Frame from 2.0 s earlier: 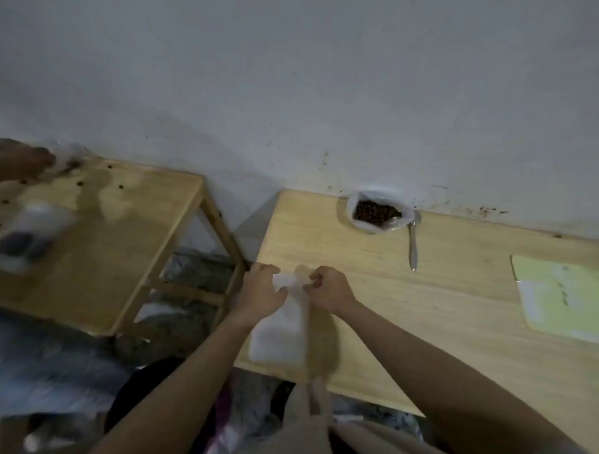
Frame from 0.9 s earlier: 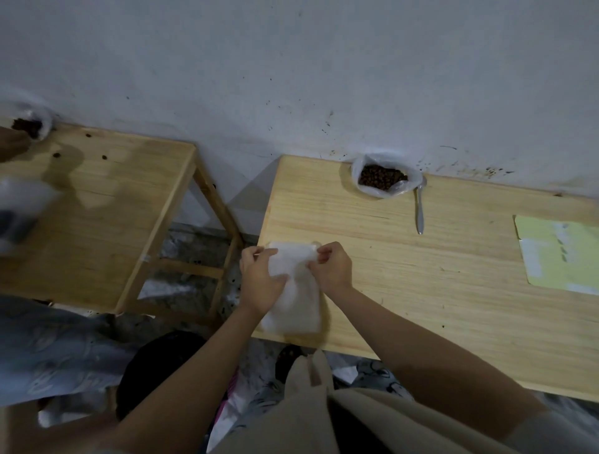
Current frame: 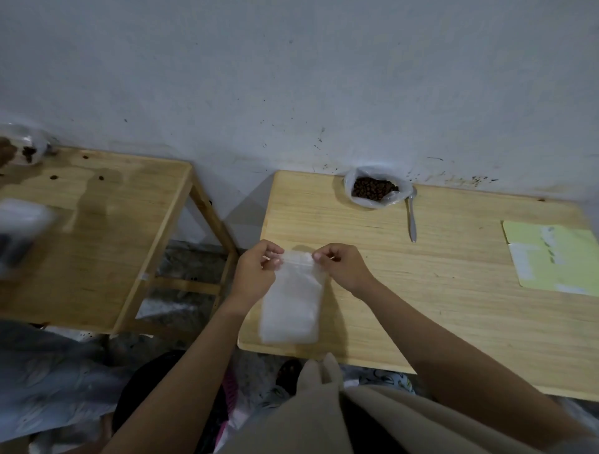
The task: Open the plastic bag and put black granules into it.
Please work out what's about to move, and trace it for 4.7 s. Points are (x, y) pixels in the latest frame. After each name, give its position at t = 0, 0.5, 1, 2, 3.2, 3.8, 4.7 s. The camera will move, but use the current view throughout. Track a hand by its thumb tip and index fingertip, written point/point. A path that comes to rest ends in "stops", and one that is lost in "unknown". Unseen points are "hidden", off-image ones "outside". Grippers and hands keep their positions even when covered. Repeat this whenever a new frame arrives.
clear zip plastic bag: (293, 296) (331, 240) (385, 223) (410, 198) (409, 207) (404, 218) (378, 212)
left hand: (276, 261)/(281, 255) (317, 218)/(315, 215) (383, 209)/(376, 209) (398, 204)/(403, 190) (399, 245)/(378, 180) (420, 243)/(393, 190) (394, 227)/(356, 195)
right hand: (315, 255)/(313, 259) (357, 234)/(364, 238) (389, 229)/(400, 232) (420, 215)/(409, 208) (435, 210)/(445, 199) (411, 218)/(416, 211) (421, 220)/(420, 229)

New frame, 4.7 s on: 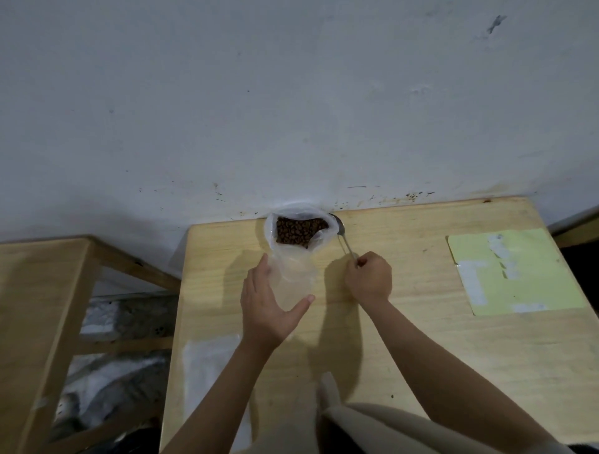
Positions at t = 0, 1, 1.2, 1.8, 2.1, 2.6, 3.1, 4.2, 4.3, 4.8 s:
clear zip plastic bag: (291, 279) (289, 276) (286, 277) (287, 273) (285, 275) (284, 276) (277, 271) (278, 273) (277, 273) (281, 265)
metal spoon: (346, 242) (321, 229) (329, 233) (325, 240) (329, 224) (324, 238) (330, 234) (317, 237) (318, 236) (337, 236)
left hand: (312, 295)/(267, 258) (309, 292)/(272, 244) (308, 292)/(271, 245) (307, 286)/(271, 238) (305, 289)/(266, 242) (304, 291)/(270, 243) (295, 283)/(258, 237) (294, 283)/(258, 242) (293, 284)/(257, 241) (296, 278)/(263, 231)
right hand: (356, 260)/(356, 269) (337, 228)/(331, 233) (346, 234)/(339, 238) (349, 232)/(342, 236) (348, 220)/(342, 222) (343, 237)/(333, 240) (356, 228)/(346, 232) (332, 232)/(322, 237) (334, 231)/(325, 235) (356, 228)/(347, 231)

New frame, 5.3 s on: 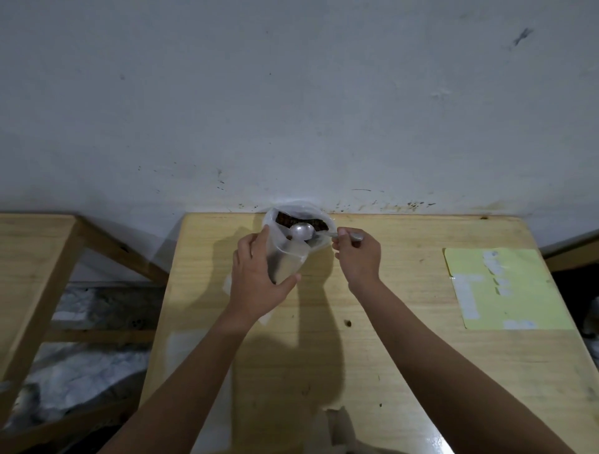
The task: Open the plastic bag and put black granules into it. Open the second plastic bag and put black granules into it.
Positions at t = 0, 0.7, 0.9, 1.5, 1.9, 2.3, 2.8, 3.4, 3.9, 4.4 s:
clear zip plastic bag: (284, 264) (325, 258) (347, 257) (374, 278) (369, 285) (377, 288) (403, 299) (424, 313) (413, 326) (420, 318)
left hand: (301, 276)/(267, 226) (348, 283)/(302, 216) (333, 246)/(314, 214) (343, 236)/(345, 248) (364, 240)/(365, 245) (369, 242)/(369, 244) (405, 256)/(400, 258) (429, 279)/(420, 283) (396, 294)/(386, 288) (312, 288)/(304, 272)
right hand: (341, 230)/(335, 231) (350, 251)/(356, 250) (380, 241)/(385, 239) (407, 242)/(408, 246) (394, 249)/(395, 254) (384, 252)/(388, 248) (429, 264)/(429, 263) (452, 286)/(448, 290) (437, 292)/(439, 291) (374, 301)/(375, 292)

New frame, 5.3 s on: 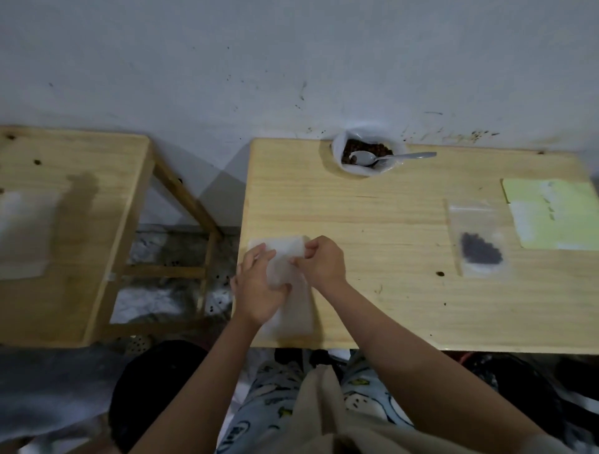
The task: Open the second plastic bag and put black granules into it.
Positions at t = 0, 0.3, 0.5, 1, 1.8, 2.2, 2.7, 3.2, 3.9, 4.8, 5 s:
clear zip plastic bag: (289, 288) (292, 287) (297, 275) (384, 190) (436, 138) (437, 174) (452, 183) (440, 208) (433, 211) (445, 166) (437, 167)
left hand: (291, 281)/(275, 251) (289, 274)/(277, 246) (283, 250)/(275, 231) (369, 169)/(354, 177) (419, 151)/(411, 153) (415, 164)/(404, 150) (426, 173)/(444, 152) (416, 186)/(427, 162) (421, 180)/(432, 168) (437, 214)/(387, 133) (432, 209)/(380, 139)
right hand: (289, 257)/(304, 249) (298, 251)/(308, 249) (318, 238)/(327, 229) (377, 190)/(373, 182) (423, 173)/(425, 157) (428, 170)/(432, 160) (435, 185)/(431, 182) (430, 196)/(431, 191) (436, 187)/(429, 186) (430, 164)/(441, 149) (432, 167)/(447, 149)

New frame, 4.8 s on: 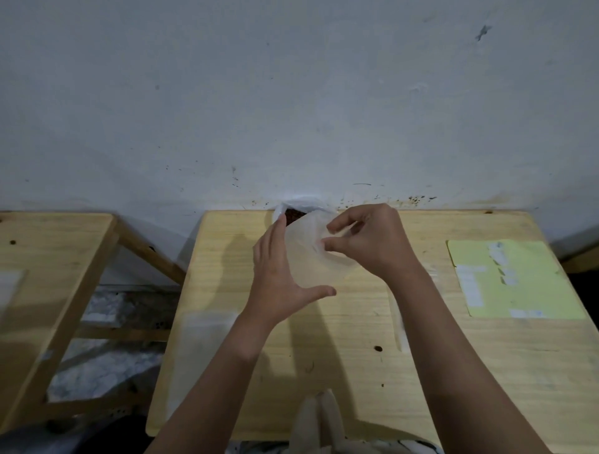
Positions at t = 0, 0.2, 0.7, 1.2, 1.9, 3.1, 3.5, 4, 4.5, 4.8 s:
clear zip plastic bag: (312, 253) (310, 253) (300, 262) (290, 259) (286, 250) (272, 253) (278, 252) (284, 252) stops
metal spoon: (330, 226) (330, 226) (330, 226) (330, 226) (318, 220) (320, 222) (336, 224) (341, 215) (322, 226) (327, 228)
left hand: (338, 291)/(285, 215) (336, 286)/(283, 219) (325, 295)/(269, 230) (315, 271)/(269, 243) (303, 260)/(269, 224) (290, 255)/(257, 226) (291, 261)/(265, 224) (296, 258)/(273, 222) (296, 260)/(275, 228) (296, 262)/(276, 229)
right hand: (315, 246)/(327, 231) (321, 248)/(334, 230) (311, 263)/(327, 240) (352, 225)/(363, 230) (332, 216)/(327, 216) (341, 218)/(330, 218) (365, 220)/(353, 221) (368, 214)/(355, 211) (341, 228)/(332, 226) (353, 229)/(340, 227)

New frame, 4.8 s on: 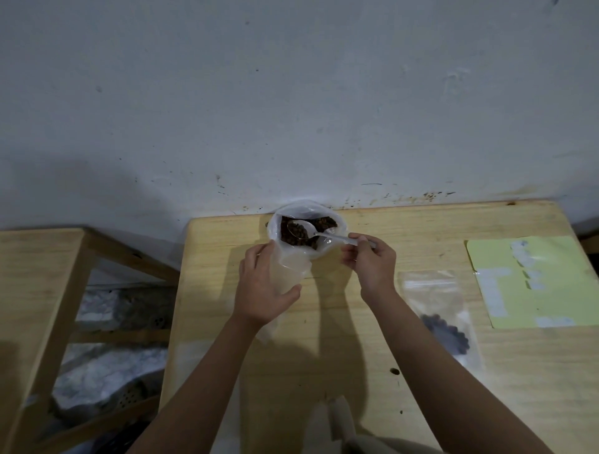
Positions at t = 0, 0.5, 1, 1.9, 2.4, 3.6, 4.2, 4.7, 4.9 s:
clear zip plastic bag: (285, 276) (296, 276) (292, 275) (292, 276) (289, 277) (342, 325) (365, 333) (386, 340) (393, 338)
metal spoon: (332, 237) (362, 244) (336, 232) (352, 248) (348, 235) hidden hidden (355, 269) (355, 269)
left hand: (300, 285)/(274, 243) (314, 288)/(286, 237) (310, 281)/(276, 241) (309, 284)/(280, 238) (310, 283)/(272, 238) (325, 276)/(323, 270) (356, 287)/(349, 282) (386, 293)/(374, 287) (385, 291)/(378, 282)
right hand: (362, 239)/(348, 238) (400, 244)/(383, 243) (351, 239)/(342, 233) (388, 245)/(372, 248) (374, 231)/(360, 234) (388, 275)/(386, 291) (394, 288)/(397, 293) (401, 296)/(413, 311) (413, 299)/(414, 301)

